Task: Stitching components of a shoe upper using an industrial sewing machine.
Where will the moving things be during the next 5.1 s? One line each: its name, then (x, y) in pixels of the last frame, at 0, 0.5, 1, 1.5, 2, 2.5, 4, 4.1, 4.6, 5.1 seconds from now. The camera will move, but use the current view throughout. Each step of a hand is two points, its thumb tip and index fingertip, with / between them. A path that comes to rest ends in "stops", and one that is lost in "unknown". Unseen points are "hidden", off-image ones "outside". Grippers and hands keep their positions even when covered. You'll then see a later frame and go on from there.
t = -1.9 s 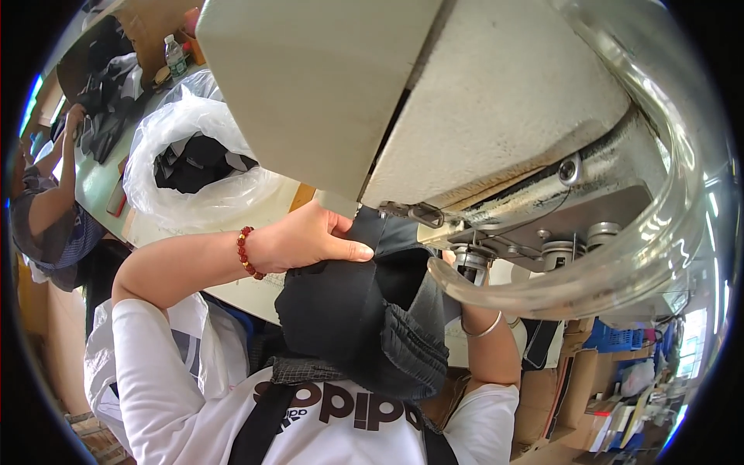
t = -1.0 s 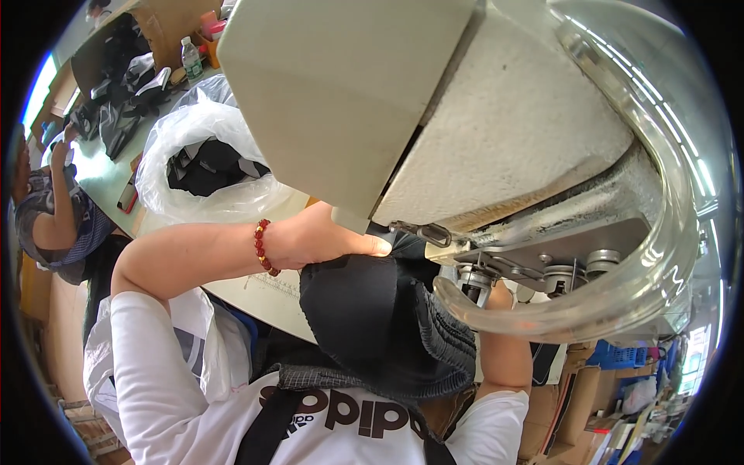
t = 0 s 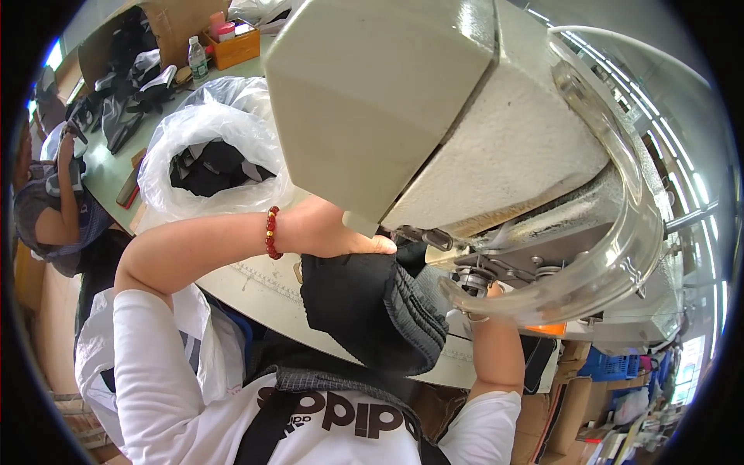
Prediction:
black and grey fabric shoe upper: (374, 302) (390, 310) (389, 278) (379, 288) (374, 288) (371, 290) (363, 290) (365, 291) stops
left hand: (379, 256)/(380, 215) (398, 244)/(395, 208) (390, 228)/(370, 244) (334, 270)/(372, 238) (361, 227)/(363, 221) (352, 271)/(372, 248) (355, 271)/(378, 258) (356, 273)/(379, 259) (359, 266)/(376, 252) (359, 269)/(383, 261)
right hand: (449, 266)/(450, 262) (458, 305)/(477, 264) (412, 296)/(418, 271) (403, 322)/(410, 310) (403, 323)/(409, 319) (405, 335)/(407, 323) (398, 330)/(404, 321) (400, 331)/(406, 322) (409, 319)/(409, 303) (423, 314)/(420, 305)

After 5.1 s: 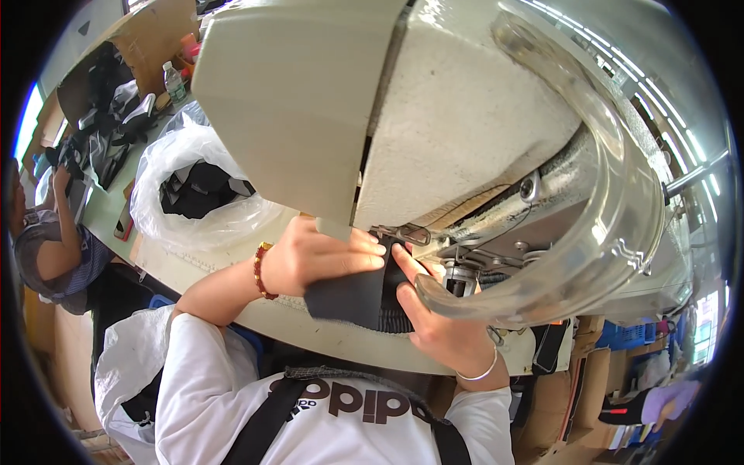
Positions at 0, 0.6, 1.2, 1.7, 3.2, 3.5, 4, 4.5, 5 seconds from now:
black and grey fabric shoe upper: (366, 291) (367, 284) (376, 282) (362, 284) (377, 277) (376, 276) (367, 271) stops
left hand: (352, 272)/(374, 261) (347, 272)/(363, 259) (345, 264)/(368, 254) (353, 264)/(373, 247) (330, 262)/(363, 244) (347, 262)/(366, 253) (342, 266)/(365, 251) (329, 291)/(354, 267) (327, 281)/(356, 262)
right hand: (424, 308)/(420, 301) (446, 283)/(408, 266) (450, 300)/(437, 292) (387, 306)/(382, 283) (441, 289)/(437, 294) (474, 267)/(453, 264) (402, 303)/(391, 282) (400, 298)/(387, 283) (402, 291)/(389, 275)

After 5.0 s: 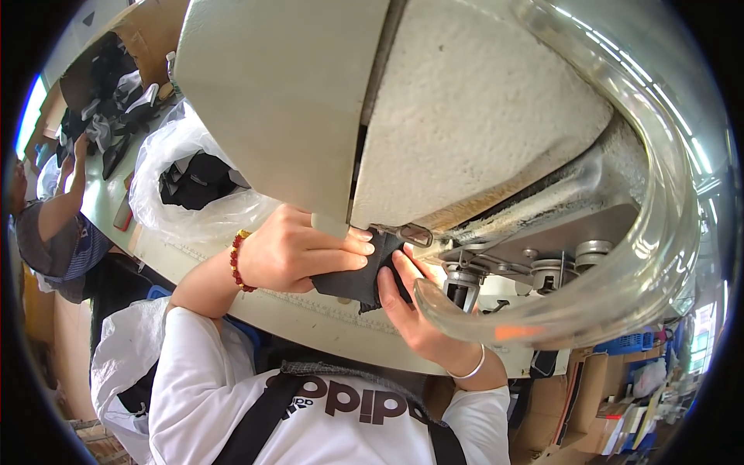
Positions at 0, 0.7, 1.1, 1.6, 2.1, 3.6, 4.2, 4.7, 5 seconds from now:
black and grey fabric shoe upper: (367, 270) (375, 257) (379, 255) (381, 259) (377, 259) (380, 252) stops
left hand: (325, 277)/(354, 259) (334, 247)/(364, 239) (342, 240)/(369, 234) (348, 259)/(371, 245) (342, 255)/(362, 250) (345, 252)/(360, 249) (351, 269)/(361, 263) (354, 257)/(358, 248) (351, 263)/(357, 257)
right hand: (401, 290)/(389, 273) (415, 260)/(398, 243) (403, 270)/(393, 247) (400, 267)/(403, 247) (415, 251)/(396, 249) (385, 286)/(381, 255) (387, 286)/(387, 259) stops

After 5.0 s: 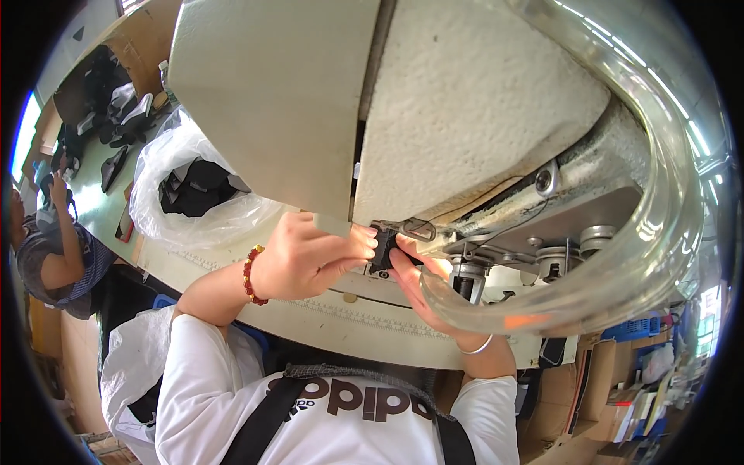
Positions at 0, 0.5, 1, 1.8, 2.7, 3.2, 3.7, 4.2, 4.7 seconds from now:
black and grey fabric shoe upper: (382, 248) (386, 246) (387, 242) (400, 238) (384, 240) (410, 219) (400, 208) stops
left hand: (355, 261)/(360, 255) (352, 255)/(364, 253) (369, 247)/(372, 239) (369, 249)/(372, 240) (356, 235)/(362, 232) (354, 225)/(359, 222) (404, 317)/(439, 303) (380, 299)/(410, 297) (375, 291)/(405, 293)
right hand: (391, 278)/(389, 256) (392, 284)/(393, 254) (395, 269)/(394, 247) (391, 273)/(407, 257) (452, 331)/(461, 330) (488, 382)/(492, 386) (480, 408)/(487, 406) outside outside

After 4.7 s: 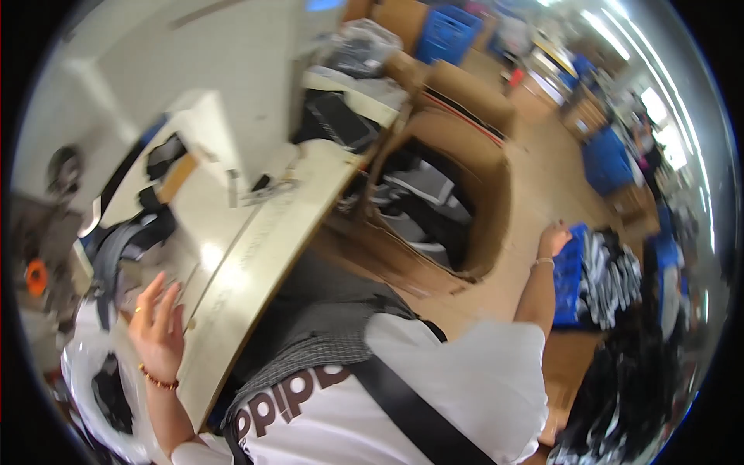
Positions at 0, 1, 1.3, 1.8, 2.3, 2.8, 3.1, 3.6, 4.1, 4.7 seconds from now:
black and grey fabric shoe upper: (126, 244) (142, 269) (147, 268) (147, 268) (146, 270) (154, 268) (160, 269) (158, 271) (156, 273) (164, 267)
left hand: (176, 307)/(175, 285) (132, 308)/(124, 298) (132, 305)/(126, 297) (141, 298)/(129, 294) (138, 306)/(130, 296) (138, 305)/(128, 294) (134, 306)/(123, 294) (141, 304)/(133, 295) (129, 300)/(122, 293) (132, 303)/(125, 294)
right hand: (551, 221)/(561, 219) (159, 272)/(143, 274) (164, 273)/(149, 271) (162, 277)/(147, 275) (159, 274)/(143, 276) (171, 238)/(151, 245) (173, 247)/(166, 249) (167, 265)/(152, 258) (168, 269)/(149, 260) (190, 261)/(171, 248)

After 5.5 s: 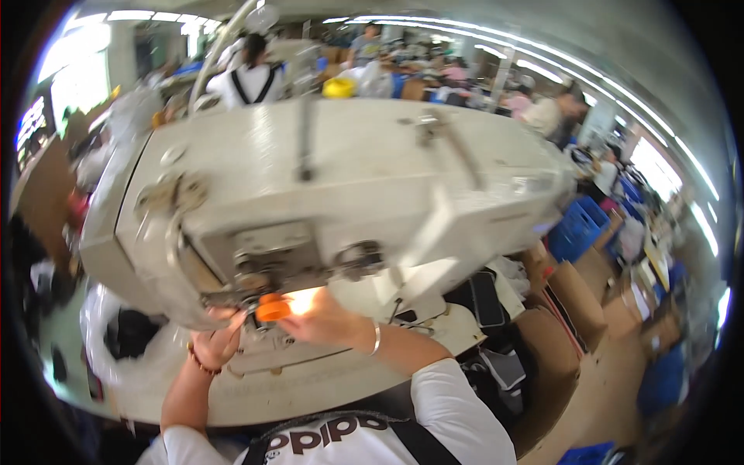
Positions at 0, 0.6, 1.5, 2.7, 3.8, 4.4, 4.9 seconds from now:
black and grey fabric shoe upper: (253, 316) (260, 290) (336, 348) (556, 384) (513, 368) stops
left hand: (233, 317)/(240, 317) (218, 305)/(222, 303) (312, 370)/(319, 362) (345, 360)/(360, 353) (262, 374)/(269, 366) (195, 459)/(181, 432) (148, 437)/(125, 416)
right hand: (277, 316)/(278, 312) (285, 289)/(277, 265) (373, 370)/(374, 358) (582, 364)/(582, 367) (434, 401)/(436, 400) (356, 425)/(339, 419) (289, 444)/(279, 442)

